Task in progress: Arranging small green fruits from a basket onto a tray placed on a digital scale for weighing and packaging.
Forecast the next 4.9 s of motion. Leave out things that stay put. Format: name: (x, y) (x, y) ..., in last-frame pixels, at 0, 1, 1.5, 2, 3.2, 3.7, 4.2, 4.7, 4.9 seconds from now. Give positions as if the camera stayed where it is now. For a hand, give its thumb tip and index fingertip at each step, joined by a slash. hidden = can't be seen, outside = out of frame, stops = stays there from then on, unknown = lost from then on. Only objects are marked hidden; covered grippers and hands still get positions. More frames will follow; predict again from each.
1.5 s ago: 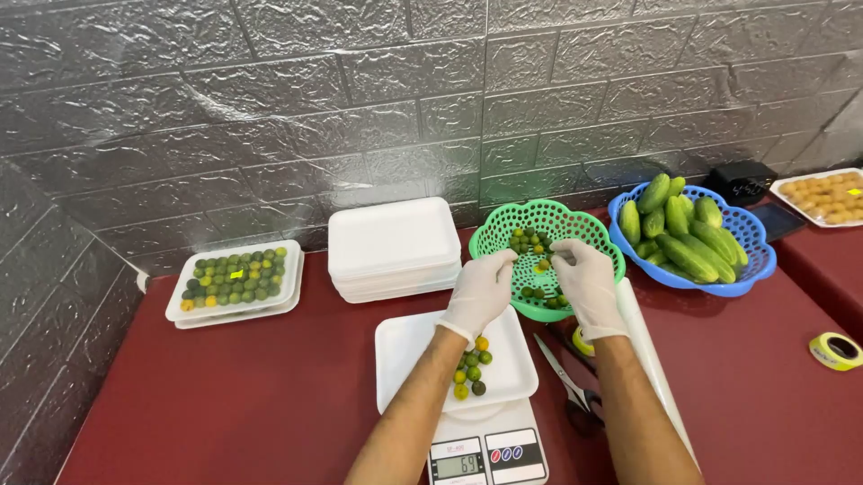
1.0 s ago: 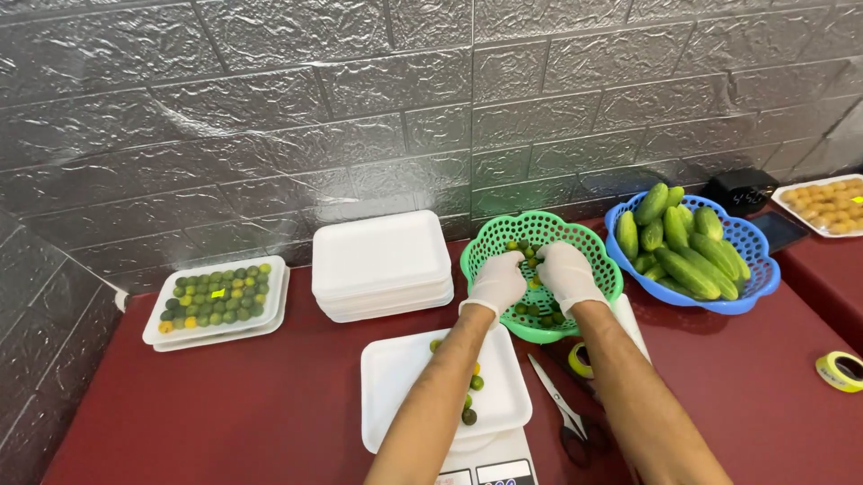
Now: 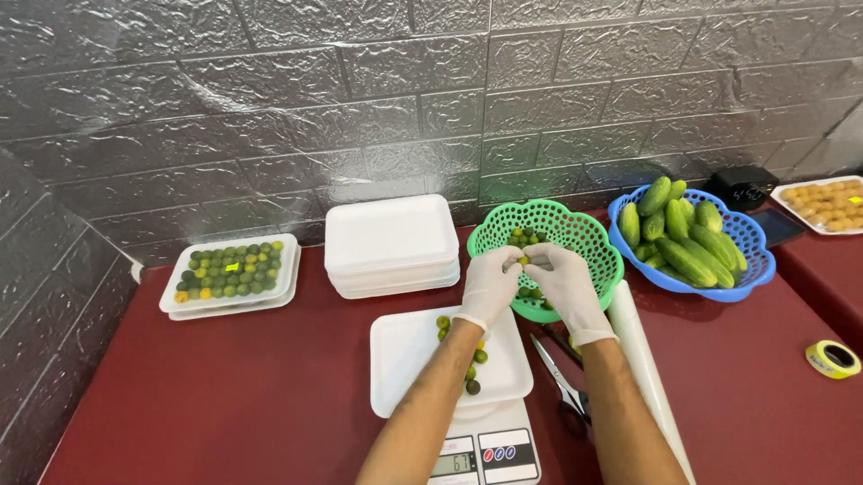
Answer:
small yellow-green citrus fruit: (523, 260) (489, 364) (485, 369) (480, 375) stops
left hand: (518, 266)/(522, 254) (484, 367)/(490, 360) (469, 367)/(482, 363) (467, 375)/(475, 371) (460, 371)/(470, 367) (457, 359)/(469, 350) (510, 277)/(516, 264) (525, 272)/(529, 258) (527, 266)/(525, 247)
right hand: (526, 268)/(524, 250) (486, 376)/(484, 362) (489, 380)/(485, 373) (483, 386)/(482, 379) (486, 386)/(483, 377) (505, 360)/(501, 346) (563, 256)/(561, 241) (561, 268)/(551, 256) (562, 259)/(555, 246)

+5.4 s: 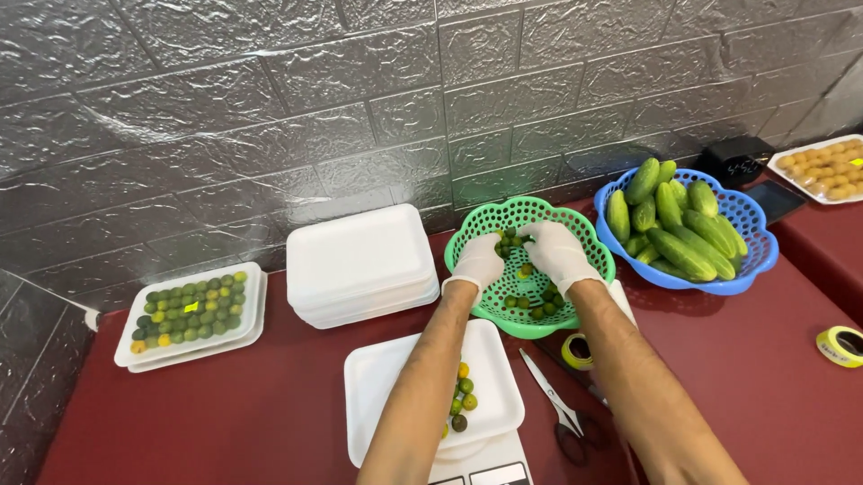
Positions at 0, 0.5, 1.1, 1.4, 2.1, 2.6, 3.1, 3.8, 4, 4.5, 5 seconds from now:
small green citrus fruit: hidden hidden hidden hidden (505, 249) (504, 253) (480, 307) (472, 405) (473, 415) (473, 424) (472, 426)
left hand: (497, 262)/(503, 237) (493, 263)/(498, 237) (501, 264)/(499, 254) (499, 262)/(499, 247) (496, 265)/(499, 252) (499, 262)/(502, 249) (473, 321)/(475, 305) (467, 415)/(472, 402) (466, 423)/(469, 413) (443, 428)/(450, 418) (444, 432)/(448, 422)
right hand: (531, 245)/(521, 232) (524, 247)/(510, 235) (517, 253)/(509, 246) (515, 256)/(511, 250) (511, 256)/(509, 252) (509, 265)/(504, 250) (480, 326)/(476, 306) (469, 427)/(461, 409) (466, 438)/(459, 418) (477, 441)/(466, 428) (477, 438)/(466, 428)

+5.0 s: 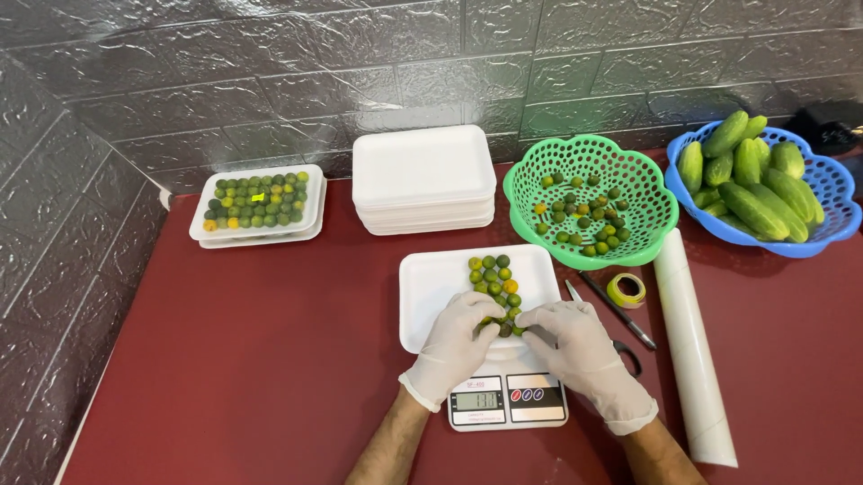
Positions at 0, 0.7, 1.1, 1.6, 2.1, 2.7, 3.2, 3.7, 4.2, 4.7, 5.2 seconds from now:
small dark green citrus fruit: hidden hidden hidden hidden hidden (582, 203) (564, 216) (529, 252) (519, 260) (517, 260) hidden
left hand: (497, 326)/(503, 317) (493, 320)/(500, 315) (493, 303)/(502, 297) (546, 223)/(553, 214) (574, 202)/(583, 199) (574, 211)/(580, 194) (556, 221)/(560, 206) (519, 252)/(528, 242) (496, 256)/(516, 250) (494, 258)/(514, 253) (520, 233)/(531, 224)
right hand: (526, 337)/(518, 326) (527, 334)/(524, 325) (547, 306)/(539, 298) (607, 214)/(601, 198) (608, 215)/(602, 198) (589, 209)/(592, 190) (567, 230)/(567, 205) (533, 262)/(532, 242) (524, 269)/(520, 257) (521, 273)/(520, 256) (572, 230)/(571, 215)

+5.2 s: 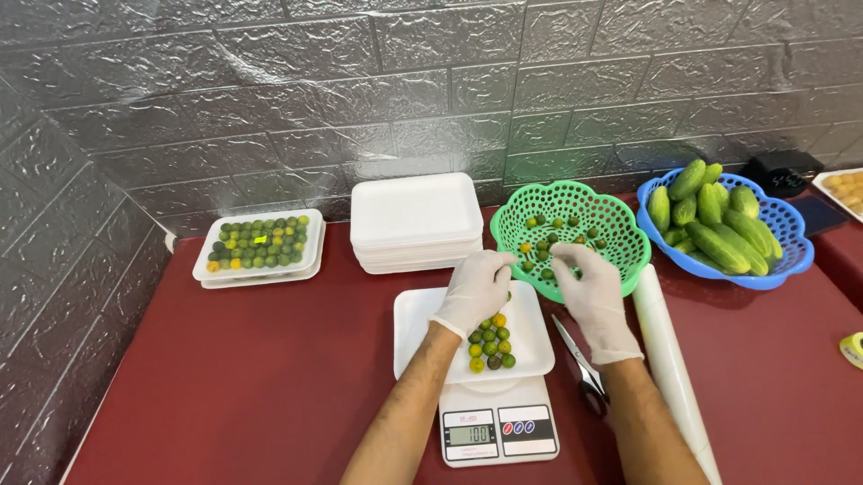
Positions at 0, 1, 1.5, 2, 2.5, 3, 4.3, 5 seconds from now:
small green citrus fruit: hidden hidden (566, 244) (543, 261) (521, 301) (511, 308) (508, 309) hidden
left hand: (506, 269)/(516, 261) (561, 258)/(562, 234) (553, 247)/(558, 224) (532, 266)/(536, 242) (512, 304)/(523, 281) (498, 307)/(509, 293) (497, 306)/(507, 289) (556, 255)/(565, 243)
right hand: (554, 265)/(552, 251) (571, 264)/(564, 253) (567, 255)/(565, 237) (549, 271)/(544, 251) (521, 309)/(518, 290) (514, 318)/(512, 305) (510, 323)/(516, 301) (603, 254)/(600, 240)

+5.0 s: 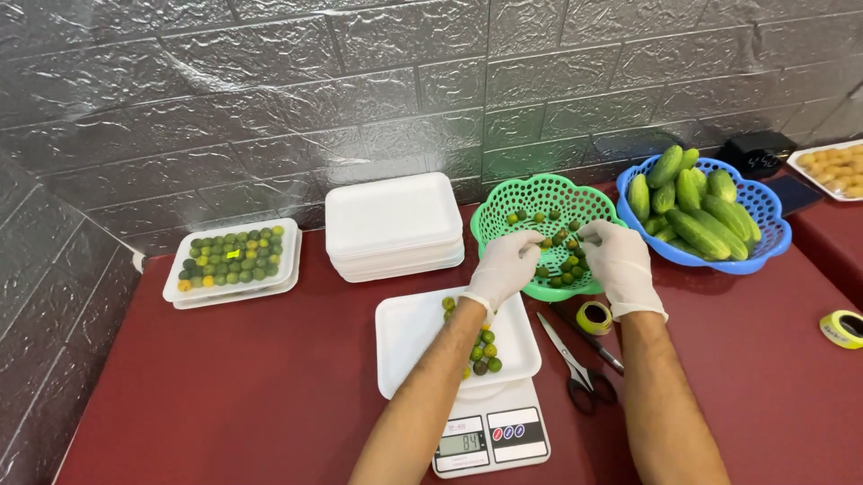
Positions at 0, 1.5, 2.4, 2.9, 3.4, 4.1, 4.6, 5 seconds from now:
small dark green citrus fruit: hidden (541, 261) (505, 318) (503, 323) stops
left hand: (537, 252)/(545, 239) (533, 267)/(541, 254) (499, 320)/(500, 313) (483, 321)/(486, 312) (484, 327)/(484, 319) (475, 326)/(478, 318) stops
right hand: (584, 247)/(581, 232) (545, 271)/(548, 251) (509, 327)/(507, 311) (509, 328)/(510, 321) (508, 334)/(508, 325) (505, 336)/(505, 325) (505, 335)/(507, 322) (512, 331)/(511, 322)

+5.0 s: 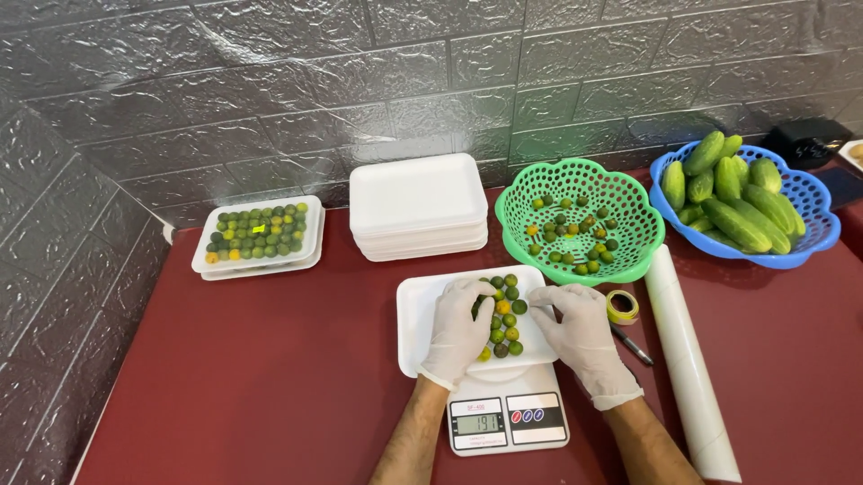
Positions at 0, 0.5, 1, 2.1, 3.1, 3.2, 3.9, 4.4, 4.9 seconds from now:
small green citrus fruit: hidden hidden hidden hidden hidden hidden hidden (554, 256) (528, 289)
left hand: (491, 301)/(494, 297) (488, 298)/(492, 295) (474, 314)/(473, 310) (483, 351)/(475, 358) (551, 243)/(549, 246) (562, 237)/(563, 239) (580, 240)/(584, 237) (547, 258)/(558, 236) (520, 293)/(527, 270)
right hand: (532, 312)/(531, 302) (529, 311)/(529, 305) (533, 309)/(533, 301) (530, 302)/(529, 296) (600, 241)/(593, 226) (606, 243)/(591, 238) (603, 247)/(595, 243) (558, 257)/(557, 246) (526, 304)/(527, 282)

